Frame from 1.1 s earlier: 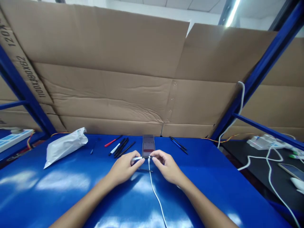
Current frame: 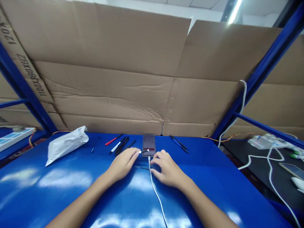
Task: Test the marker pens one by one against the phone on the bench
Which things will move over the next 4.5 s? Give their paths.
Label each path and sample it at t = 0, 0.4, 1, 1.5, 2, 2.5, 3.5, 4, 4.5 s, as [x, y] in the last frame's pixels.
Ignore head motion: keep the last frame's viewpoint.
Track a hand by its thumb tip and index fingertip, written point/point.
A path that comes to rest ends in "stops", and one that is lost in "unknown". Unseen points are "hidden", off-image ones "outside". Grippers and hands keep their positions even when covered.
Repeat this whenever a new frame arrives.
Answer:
white pen with black grip: [140, 152] [137, 150] [137, 151] [143, 155] [143, 163] [143, 169] [144, 158] stops
left hand: [138, 153]/[142, 154] [135, 151]/[138, 151] [135, 151]/[139, 152] [141, 157]/[145, 156] [140, 158]/[144, 158] [141, 173]/[142, 166] [141, 160]/[143, 159] [141, 159]/[143, 159] [142, 162]/[144, 163]
right hand: [151, 169]/[150, 166] [155, 162]/[154, 164] [162, 152]/[161, 156] [155, 158]/[153, 155] [157, 157]/[156, 156] [161, 161]/[158, 157] [158, 158]/[155, 157] [157, 154]/[156, 155] [156, 156]/[154, 155]

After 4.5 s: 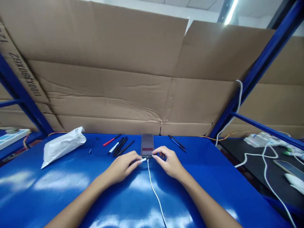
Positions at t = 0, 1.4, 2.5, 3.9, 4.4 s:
white pen with black grip: [143, 160] [146, 160] [146, 158] [132, 148] [127, 149]
left hand: [141, 162]/[143, 163] [141, 161]/[144, 163] [139, 153]/[140, 153] [132, 151]/[132, 152] [129, 149]/[125, 148]
right hand: [154, 156]/[152, 155] [153, 153]/[158, 163] [153, 151]/[157, 169] [174, 140]/[172, 143] [182, 141]/[183, 144]

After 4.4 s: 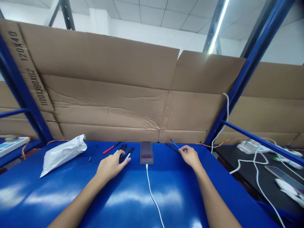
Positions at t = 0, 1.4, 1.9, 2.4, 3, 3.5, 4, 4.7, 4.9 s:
blue pen: [176, 146] [145, 166] [144, 165] [144, 167] [142, 164] [131, 161] [133, 174] [135, 165] [135, 164]
black pen grip sleeve: hidden [153, 164] [151, 164] [150, 168] [146, 164] [135, 160] [139, 178] [140, 167] [139, 167]
left hand: [129, 157]/[124, 155] [141, 169]/[142, 166] [142, 169]/[144, 167] [143, 175]/[149, 168] [139, 164]/[141, 168] [129, 156]/[127, 164] [137, 170]/[135, 176] [134, 164]/[136, 164] [134, 163]/[135, 162]
right hand: [180, 149]/[180, 151] [156, 155]/[162, 170] [153, 159]/[158, 173] [150, 164]/[154, 178] [153, 164]/[148, 164] [158, 158]/[156, 161] [155, 167]/[153, 170] [159, 170]/[154, 166] [159, 179]/[156, 172]

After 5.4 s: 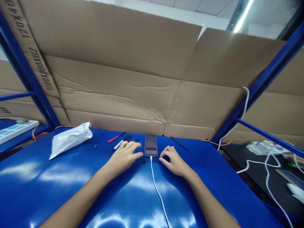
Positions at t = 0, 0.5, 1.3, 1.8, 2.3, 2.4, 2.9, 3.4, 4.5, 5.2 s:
blue pen: [141, 156] [148, 160] [148, 157] [152, 155] [149, 158] [150, 159] [150, 161] [163, 149] [156, 157] [154, 155]
black pen grip sleeve: [143, 160] [155, 161] [157, 163] stops
left hand: [137, 153]/[142, 155] [146, 160]/[148, 158] [143, 157]/[145, 156] [144, 157]/[145, 154] [141, 151]/[140, 157] [141, 152]/[140, 157] [142, 151]/[132, 161] [144, 152]/[142, 152] [143, 153]/[147, 151] [144, 155]/[146, 152]
right hand: [160, 159]/[160, 160] [152, 164]/[150, 160] [158, 166]/[159, 165] [158, 158]/[156, 159] [157, 161]/[156, 165] [155, 164]/[154, 167] [152, 165]/[155, 166] [157, 154]/[158, 157] [158, 160]/[156, 159] [158, 160]/[154, 157]

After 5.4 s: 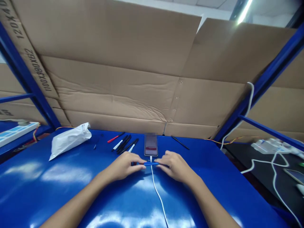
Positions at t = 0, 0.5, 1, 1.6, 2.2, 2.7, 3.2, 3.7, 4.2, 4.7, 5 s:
blue pen: [150, 164] [148, 174] stops
thin pen ink refill: hidden hidden hidden hidden hidden hidden hidden hidden hidden [144, 161] [148, 156]
left hand: [146, 167]/[148, 165] [144, 165]/[146, 163] [144, 162]/[146, 163] [145, 164]/[145, 165] [146, 158]/[149, 158] [147, 159]/[149, 158] [148, 161]/[149, 161] [149, 162]/[150, 163] [141, 165]/[143, 165] [136, 156]/[135, 159] [137, 154]/[136, 157]
right hand: [158, 165]/[153, 164] [153, 166]/[154, 166] [156, 164]/[153, 162] [155, 163]/[154, 163] [160, 151]/[156, 151] [152, 158]/[155, 158] [152, 159]/[154, 159] [150, 161]/[151, 163] [164, 162]/[163, 162] [163, 161]/[163, 163] [162, 157]/[161, 160]

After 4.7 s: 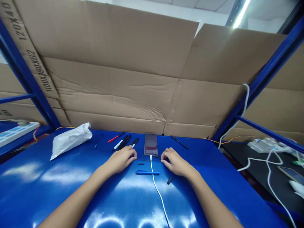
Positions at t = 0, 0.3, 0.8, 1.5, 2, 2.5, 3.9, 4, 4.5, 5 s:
blue pen: [148, 173] [148, 173] [148, 173] [148, 173] [148, 173] [148, 173] [150, 168] [149, 164] [149, 162] [148, 158]
black pen grip sleeve: [170, 180] [170, 180] [170, 180] [170, 180] [170, 180] [170, 180] [165, 169] [163, 166] [159, 162] [155, 157]
thin pen ink refill: [144, 160] [148, 155] [152, 151] [151, 153] [151, 153] [151, 153] hidden hidden hidden hidden
left hand: [136, 156]/[135, 159] [137, 154]/[136, 157] [137, 152]/[143, 150] [139, 153]/[145, 151] [139, 153]/[145, 151] [140, 154]/[147, 152] [143, 168]/[147, 169] [142, 165]/[146, 166] [143, 163]/[146, 163] [143, 158]/[147, 160]
right hand: [163, 160]/[163, 162] [161, 157]/[160, 160] [163, 152]/[159, 152] [160, 154]/[157, 154] [160, 154]/[157, 154] [160, 154]/[156, 154] [166, 172]/[165, 172] [164, 168]/[163, 168] [160, 162]/[158, 163] [155, 160]/[152, 156]

